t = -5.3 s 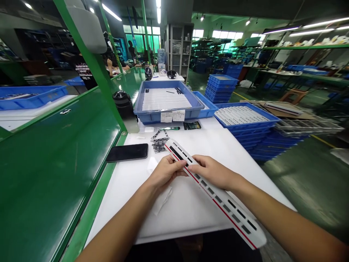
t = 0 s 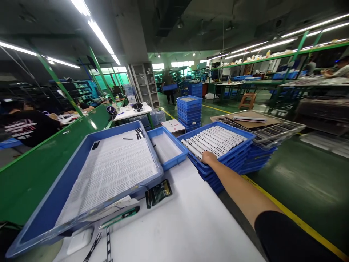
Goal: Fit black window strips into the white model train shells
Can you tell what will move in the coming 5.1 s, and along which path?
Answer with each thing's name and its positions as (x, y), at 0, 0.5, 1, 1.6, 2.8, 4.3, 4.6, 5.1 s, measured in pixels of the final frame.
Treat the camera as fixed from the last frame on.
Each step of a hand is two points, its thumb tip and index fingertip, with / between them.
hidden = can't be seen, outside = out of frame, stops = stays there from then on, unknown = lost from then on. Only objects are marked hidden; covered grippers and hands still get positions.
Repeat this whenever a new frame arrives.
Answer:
white model train shell with red stripe: (195, 151) (198, 141) (219, 175) outside outside outside outside outside
right hand: (200, 158)/(203, 157) (203, 145)/(205, 147) (256, 211)/(243, 195) outside outside outside outside outside

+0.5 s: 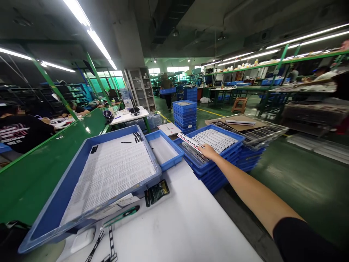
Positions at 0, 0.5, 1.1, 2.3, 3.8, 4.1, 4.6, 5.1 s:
white model train shell with red stripe: (193, 143) (210, 172) outside outside outside outside outside outside
right hand: (198, 147)/(200, 148) (239, 200)/(230, 189) outside outside/(214, 250) outside outside outside outside

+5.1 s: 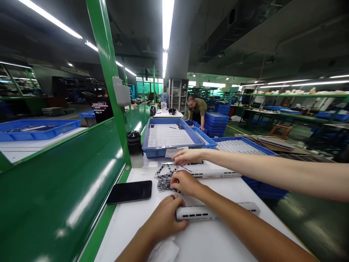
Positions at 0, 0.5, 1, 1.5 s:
left hand: (184, 224)/(184, 212) (186, 224)/(185, 212) (186, 226)/(185, 212) (173, 186)/(174, 193)
right hand: (172, 187)/(172, 186) (175, 193)/(176, 191) (177, 192)/(178, 194) (176, 191)/(177, 197)

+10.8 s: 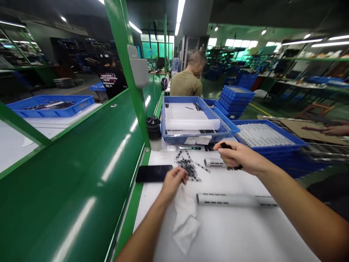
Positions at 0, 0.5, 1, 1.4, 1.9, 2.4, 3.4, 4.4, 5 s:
white model train shell with red stripe: (238, 200) (238, 200) (238, 200) (238, 200) (238, 200) (238, 200) (243, 191) stops
black slotted window frame strip: (177, 188) (157, 196) (166, 213) (165, 213) (167, 214) (148, 213) (157, 214) (155, 204) (174, 204)
bunch of black window strips: (229, 154) (181, 220) (228, 150) (219, 220) (219, 226) (168, 204) stops
left hand: (187, 170)/(187, 175) (155, 196)/(154, 194) (157, 217)/(156, 214) (156, 216)/(156, 215) (158, 215)/(158, 215) (143, 212)/(146, 215) (153, 213)/(155, 213) (152, 216)/(150, 206) (169, 203)/(167, 195)
right hand: (217, 151)/(215, 151) (185, 226)/(189, 231) (221, 148)/(227, 154) (209, 226)/(207, 220) (205, 229)/(215, 233) (170, 213)/(170, 210) (242, 198)/(235, 184) (170, 217)/(170, 217) (210, 209)/(209, 209)

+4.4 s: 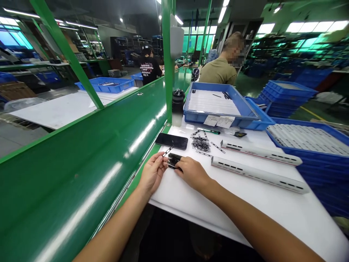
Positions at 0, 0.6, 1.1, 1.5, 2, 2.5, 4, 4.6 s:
black slotted window frame strip: (167, 151) (182, 156) (212, 160) (211, 159) (215, 160) (213, 159) (213, 165) (223, 176)
single dark window strip: hidden (209, 162) (216, 163) (219, 160) (217, 163) (218, 164) (216, 165) (229, 179)
left hand: (164, 156)/(163, 153) (179, 151)/(178, 149) (205, 159)/(205, 159) (203, 158)/(203, 158) (205, 163)/(206, 160) (204, 159)/(202, 158) (204, 165)/(206, 156) (209, 173)/(224, 170)
right hand: (177, 169)/(177, 170) (214, 165)/(213, 166) (221, 166)/(217, 163) (224, 162)/(224, 160) (221, 162)/(221, 166) (222, 162)/(221, 162) (223, 162)/(222, 157) (227, 171)/(226, 190)

